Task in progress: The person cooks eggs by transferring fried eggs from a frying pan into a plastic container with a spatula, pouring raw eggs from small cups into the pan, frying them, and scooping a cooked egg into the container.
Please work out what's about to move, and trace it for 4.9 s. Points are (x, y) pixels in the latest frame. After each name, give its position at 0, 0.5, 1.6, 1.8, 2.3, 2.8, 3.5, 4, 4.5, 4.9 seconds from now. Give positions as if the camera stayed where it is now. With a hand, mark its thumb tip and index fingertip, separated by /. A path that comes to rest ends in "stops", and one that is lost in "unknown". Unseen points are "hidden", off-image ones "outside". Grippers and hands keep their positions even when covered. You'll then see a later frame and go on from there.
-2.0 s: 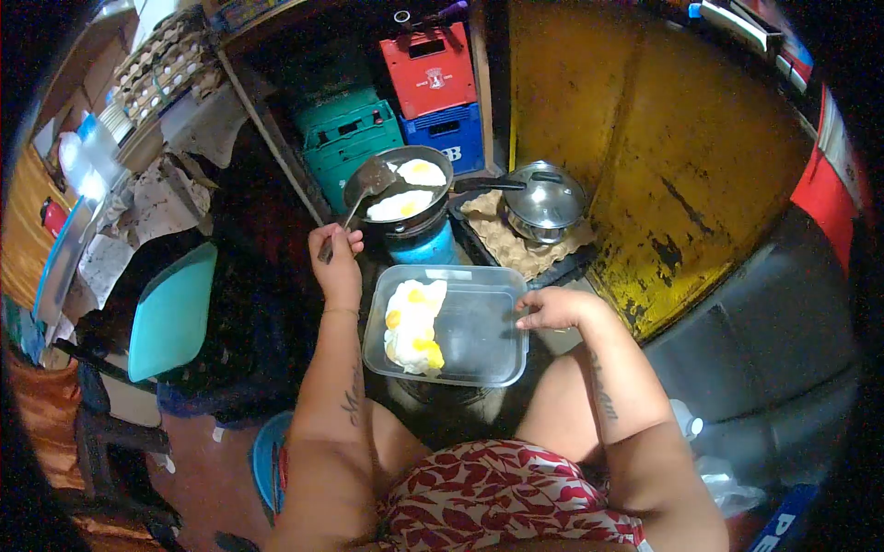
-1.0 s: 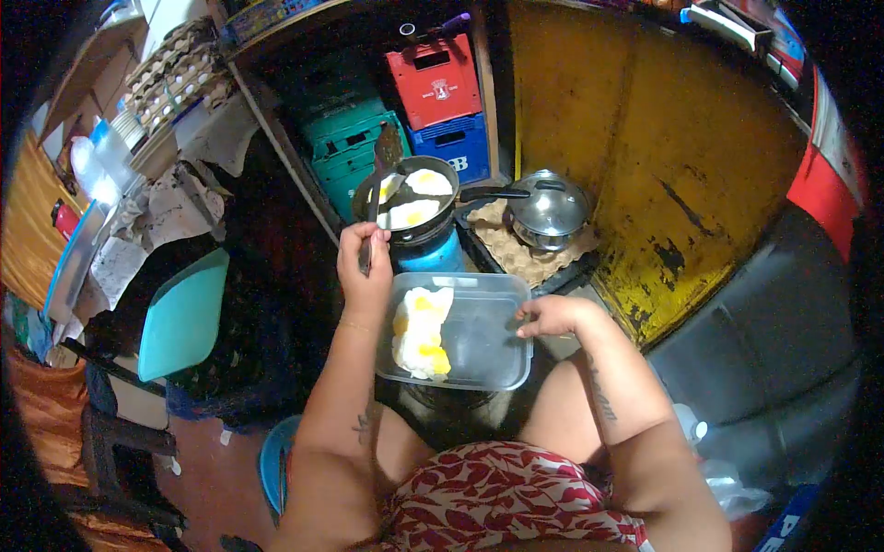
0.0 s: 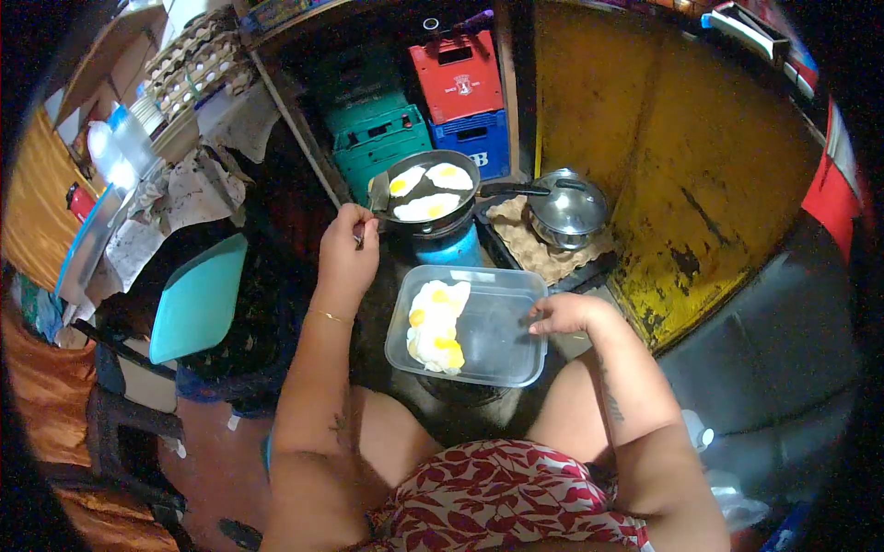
metal spatula: (372, 210) (393, 200) (381, 220) (380, 218) (341, 202) (341, 204) (364, 215) (381, 221) (385, 229) (384, 231)
fried egg: (427, 207) (427, 207) (427, 207) (427, 207) (427, 207) (432, 205) (445, 198) stops
left hand: (371, 221)/(366, 218) (382, 201)/(379, 202) (367, 243)/(366, 243) (361, 242)/(360, 241) (295, 193)/(295, 196) (280, 195)/(284, 195) (313, 213)/(320, 213) (340, 228)/(346, 229) (350, 241)/(358, 239) (345, 245)/(350, 244)

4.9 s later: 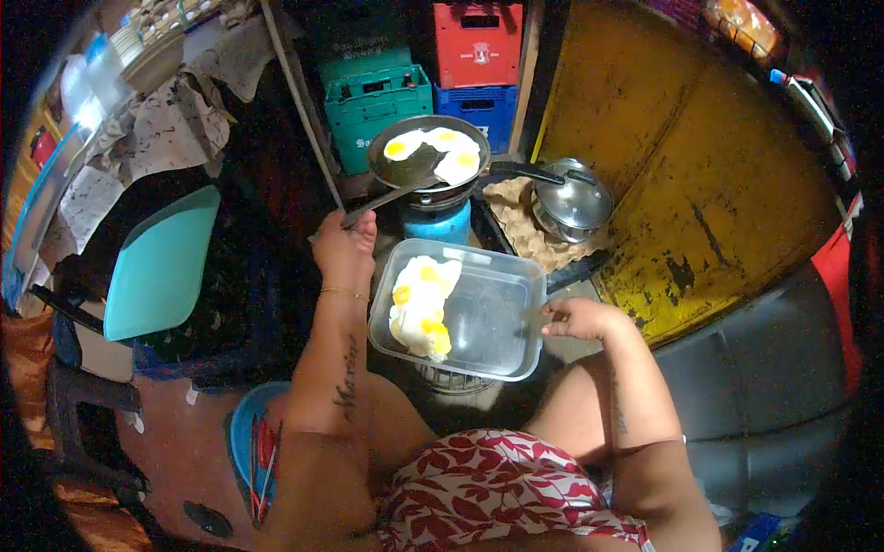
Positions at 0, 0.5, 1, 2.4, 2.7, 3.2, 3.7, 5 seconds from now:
metal spatula: (387, 197) (373, 197) (363, 199) (357, 327) (360, 330) (348, 314) (340, 316) (402, 161)
fried egg: (457, 166) (439, 164) (443, 159) (443, 298) (434, 299) stops
left hand: (339, 210)/(344, 209) (318, 214)/(325, 213) (302, 215)/(310, 215) (302, 341)/(302, 338) (313, 360)/(312, 356) (314, 370)/(313, 363) (282, 363)/(281, 357) (342, 129)/(340, 141)
right hand: (544, 333)/(543, 315) (538, 333)/(540, 312) (534, 337)/(536, 318) (531, 308)/(539, 283) (532, 308)/(542, 285) (530, 308)/(540, 287) (525, 304)/(536, 287) (534, 311)/(538, 297)

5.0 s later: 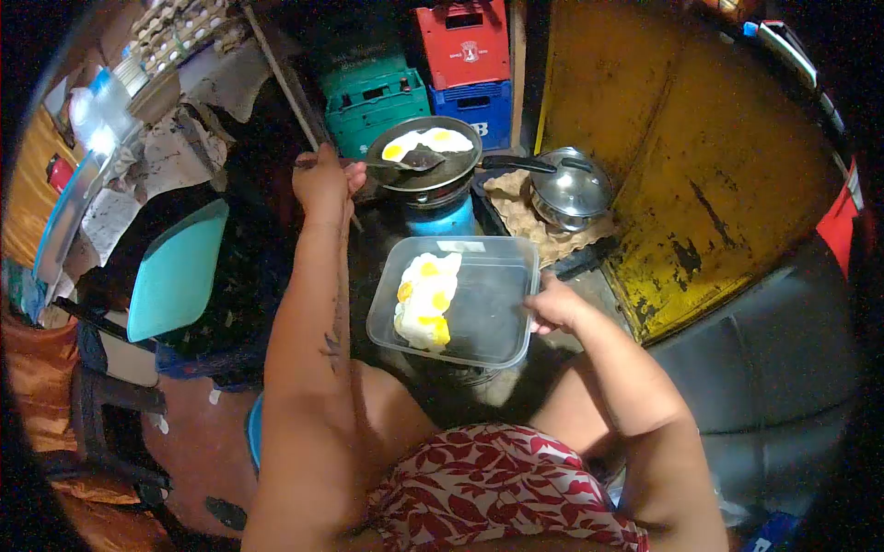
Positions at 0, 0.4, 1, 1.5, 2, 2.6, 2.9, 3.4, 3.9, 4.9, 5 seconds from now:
metal spatula: (385, 164) (400, 157) (395, 157) (405, 162) (405, 163) (394, 138) (409, 141) (423, 143) (386, 159) (391, 171) (391, 172)
fried egg: (445, 139) (449, 136) (455, 138) (453, 132) (449, 130) (457, 134) (457, 134) (465, 136) (466, 149) stops
left hand: (327, 140)/(327, 151) (352, 144)/(355, 153) (339, 121)/(339, 138) (347, 157)/(355, 167) (342, 163)/(348, 174) (363, 136)/(361, 151) (405, 161)/(399, 169) (414, 174)/(408, 180) (361, 178)/(358, 185) (348, 168)/(351, 183) (348, 168)/(351, 183)

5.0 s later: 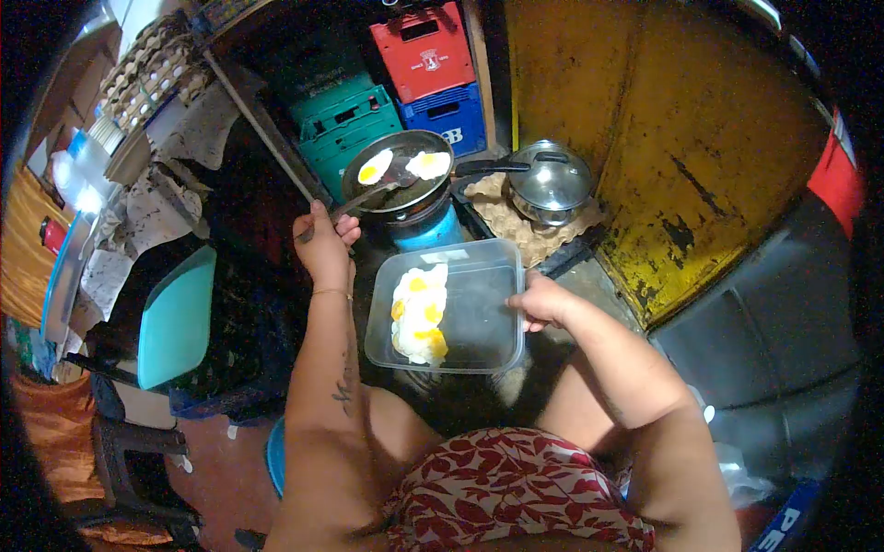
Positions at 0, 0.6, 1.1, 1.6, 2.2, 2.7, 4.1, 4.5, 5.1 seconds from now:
metal spatula: (359, 199) (349, 184) (332, 194) (358, 196) (355, 190) (371, 185) (366, 195) (352, 224) (311, 243)
fried egg: (428, 164) (428, 164) (428, 164) (427, 162) (419, 150) (420, 141) (417, 141) (410, 165) (379, 198)
left hand: (317, 201)/(322, 216) (316, 164)/(309, 181) (261, 171)/(270, 185) (291, 193)/(303, 200) (296, 194)/(310, 200) (311, 199)/(322, 204) (317, 219)/(326, 222) (302, 247)/(311, 252) (248, 277)/(265, 277)

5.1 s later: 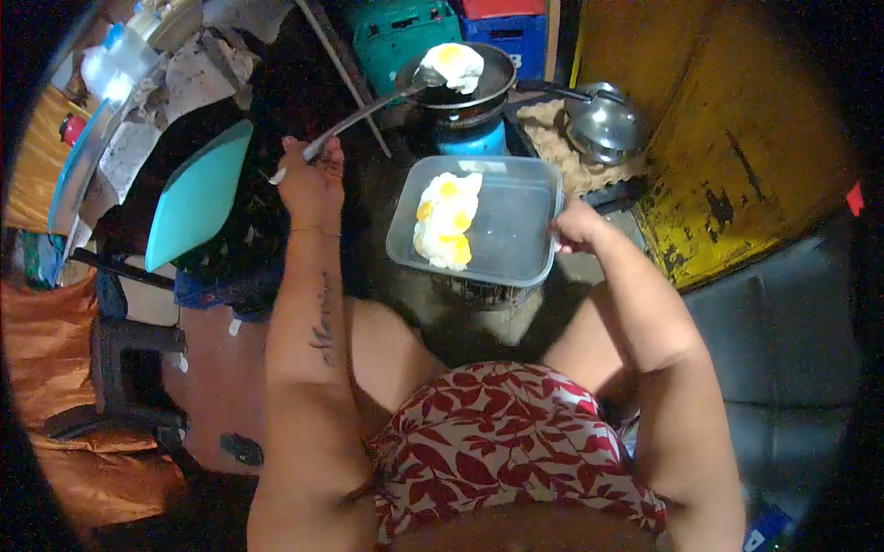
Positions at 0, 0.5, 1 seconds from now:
metal spatula: (362, 115) (340, 216) (359, 238)
fried egg: (453, 66) (443, 181) (444, 231)
left hand: (287, 141)/(305, 144) (255, 230)/(270, 234) (310, 234)/(312, 241)

